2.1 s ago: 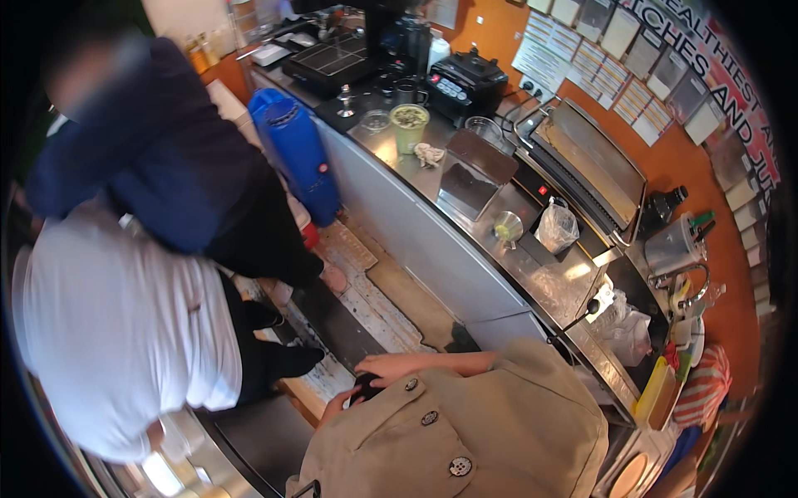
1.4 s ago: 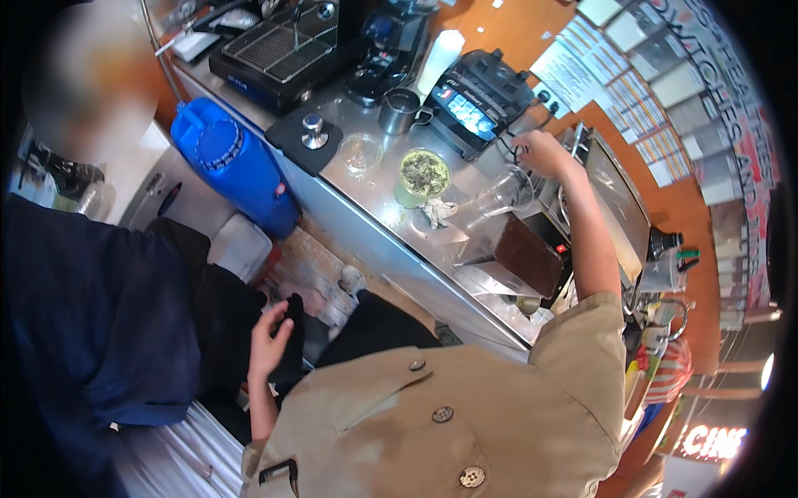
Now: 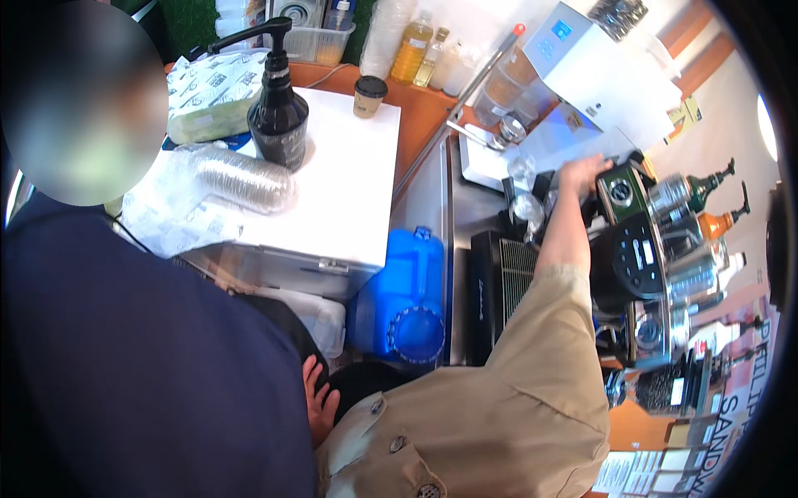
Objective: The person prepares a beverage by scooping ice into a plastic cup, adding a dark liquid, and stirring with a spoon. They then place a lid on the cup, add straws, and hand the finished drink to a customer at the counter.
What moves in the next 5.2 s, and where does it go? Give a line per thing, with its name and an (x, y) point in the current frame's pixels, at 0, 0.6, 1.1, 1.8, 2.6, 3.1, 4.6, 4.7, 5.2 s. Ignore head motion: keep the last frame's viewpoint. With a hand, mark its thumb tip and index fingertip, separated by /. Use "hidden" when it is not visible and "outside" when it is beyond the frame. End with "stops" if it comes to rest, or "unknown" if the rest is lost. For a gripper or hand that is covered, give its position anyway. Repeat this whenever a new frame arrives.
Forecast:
clear plastic cup: hidden (605, 144) (351, 163) (238, 376) (258, 346) (265, 293) (259, 329) (258, 325) (248, 316)
white cooler lid: (303, 319) (303, 319) (303, 319) (303, 319) (297, 310) (305, 296) stops
left hand: (334, 396)/(305, 361) (304, 398)/(294, 386) (235, 387)/(237, 355) (244, 376)/(230, 374) (257, 340)/(253, 336) (258, 289)/(263, 280) (256, 344)/(251, 321) (254, 341)/(248, 318) (246, 317)/(250, 307)
right hand: (571, 164)/(600, 154) (593, 138)/(618, 140) (354, 223)/(344, 214) (332, 344)/(334, 349) (359, 324)/(349, 325) (294, 333)/(298, 325) (294, 342)/(293, 336) stops

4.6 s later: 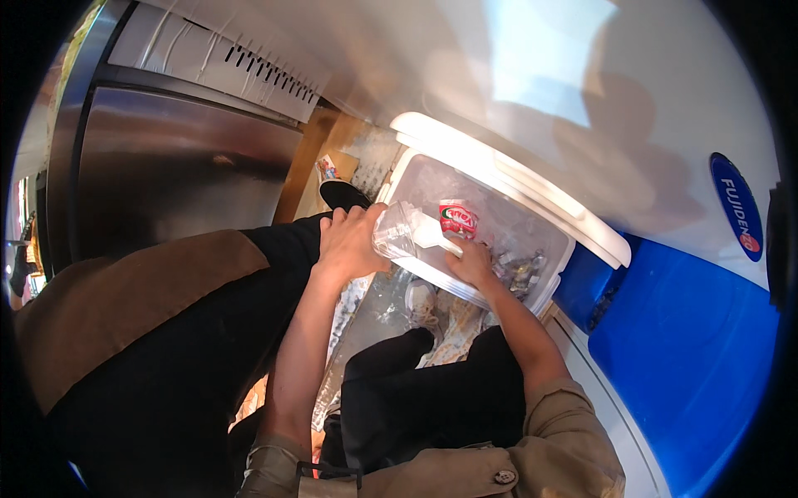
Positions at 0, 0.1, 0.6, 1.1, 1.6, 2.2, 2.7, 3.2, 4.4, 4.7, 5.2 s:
clear plastic cup: (397, 232) (394, 222) (378, 193) (427, 235) (366, 354) hidden hidden hidden outside (504, 406) (476, 338)
white cooler lid: (511, 183) (511, 183) (511, 183) (511, 183) (504, 189) (418, 223) (418, 223) (418, 223) (418, 223) (480, 228) (528, 209)
white ice scoop: (430, 233) (429, 230) (428, 229) (481, 266) (439, 218) stops
left hand: (379, 264)/(382, 208) (376, 255)/(377, 201) (374, 194)/(389, 175) (423, 262)/(435, 206) (402, 394)/(339, 324) unknown
right hand: (450, 255)/(451, 241) (451, 255)/(452, 238) (461, 253)/(459, 239) (539, 335)/(536, 290) (526, 273)/(548, 221) outside/(510, 470) unknown

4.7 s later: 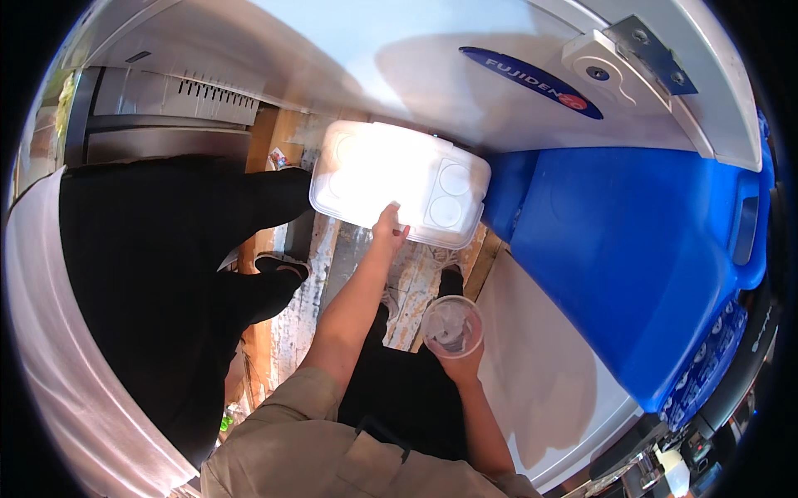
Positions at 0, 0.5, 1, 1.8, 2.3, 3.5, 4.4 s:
clear plastic cup: (453, 327) (420, 276) (409, 287) outside outside outside outside
white cooler lid: (399, 182) (398, 149) (414, 156) outside hidden hidden hidden
left hand: (398, 204)/(396, 208) (429, 179)/(411, 170) (380, 202)/(380, 165) outside outside outside outside
right hand: (429, 342)/(465, 309) (403, 297)/(420, 264) (401, 317)/(433, 278) outside outside (352, 444)/(351, 437) outside

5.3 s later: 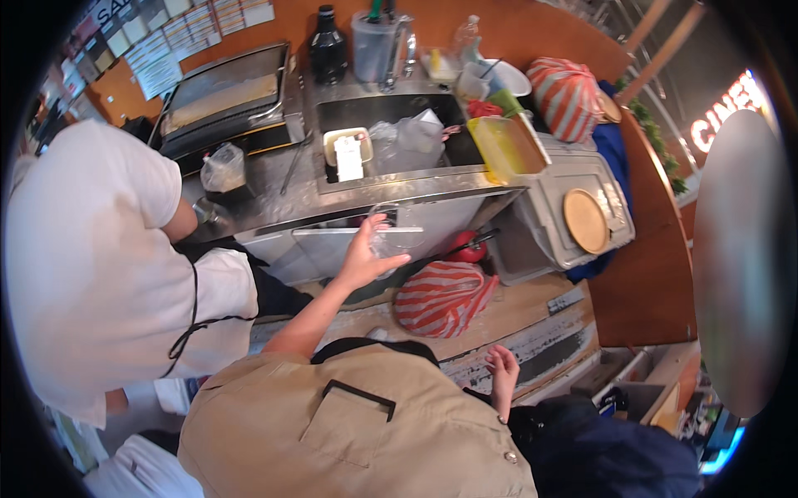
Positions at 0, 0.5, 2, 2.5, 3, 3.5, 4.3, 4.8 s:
clear plastic cup: (393, 232) (294, 233) (246, 223) (254, 222) (263, 174) (252, 206) (277, 172) (218, 226)
black measuring spoon with green residue: (295, 164) (295, 164) (374, 111) (335, 142) (297, 179) stops
clear rectangular powder container: hidden hidden outside outside outside outside outside (419, 9)
left hand: (405, 260)/(383, 216) (315, 237)/(277, 220) (274, 220)/(232, 224) (274, 214)/(232, 220) (291, 177)/(242, 176) (270, 208)/(229, 205) (306, 175)/(254, 176) (250, 208)/(198, 229)
right hand: (494, 353)/(494, 347) (492, 209)/(490, 203) (373, 115)/(367, 113) (316, 152)/(327, 128) (435, 197)/(421, 205) outside outside unknown

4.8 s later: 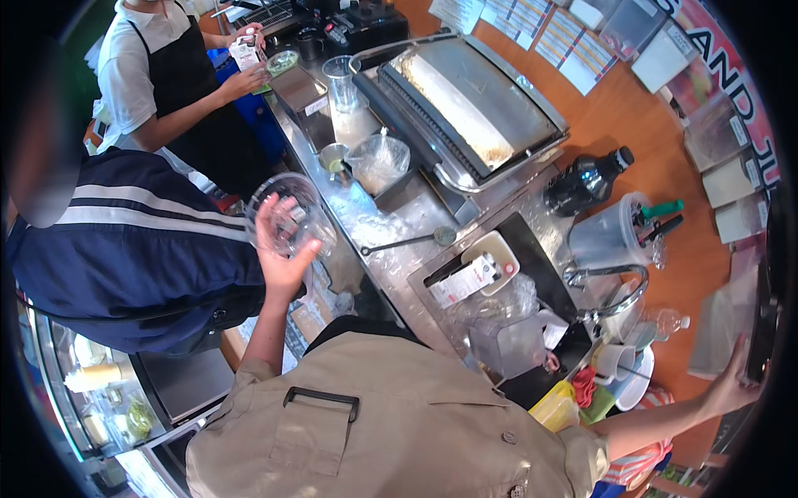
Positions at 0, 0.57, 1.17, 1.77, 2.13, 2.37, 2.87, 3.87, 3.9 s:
clear plastic cup: (291, 218) (397, 232) (439, 214) (444, 224) (428, 209) (390, 177) (342, 186) (324, 222) (329, 219)
clear rectangular powder container: (670, 301) (366, 332) (398, 297) (397, 290) (405, 287) (411, 283) stops
dark rectangular container lid: (695, 291) (363, 320) (398, 286) (400, 280) (419, 266) (507, 283) (486, 423) (497, 411) (497, 411)
left hand: (325, 243)/(280, 195) (402, 264)/(395, 212) (443, 243)/(437, 199) (440, 255)/(446, 206) (430, 236)/(436, 189) (389, 189)/(395, 151) (324, 185)/(352, 137) (318, 217)/(323, 175) (321, 214)/(326, 175)

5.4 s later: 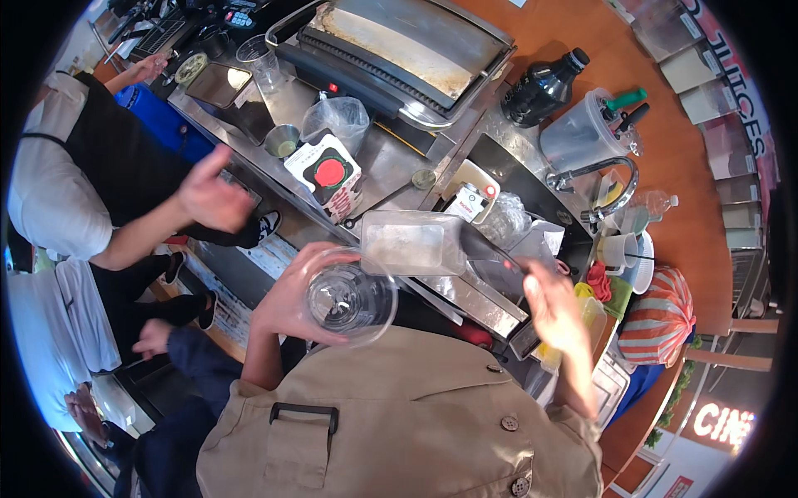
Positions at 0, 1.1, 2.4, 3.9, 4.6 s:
clear plastic cup: (348, 298) (414, 295) (351, 268) (392, 305) (370, 288)
black long-handled measuring spoon: (493, 258) (414, 249) (433, 242) (427, 233) (395, 292)
left hand: (349, 336)/(353, 259) (417, 318)/(414, 264) (367, 300)/(332, 232) (387, 330)/(386, 266) (382, 320)/(359, 245)
right hand: (521, 279)/(512, 266) (449, 254)/(447, 254) (497, 256)/(479, 247) (472, 228)/(468, 227) (456, 309)/(433, 279)

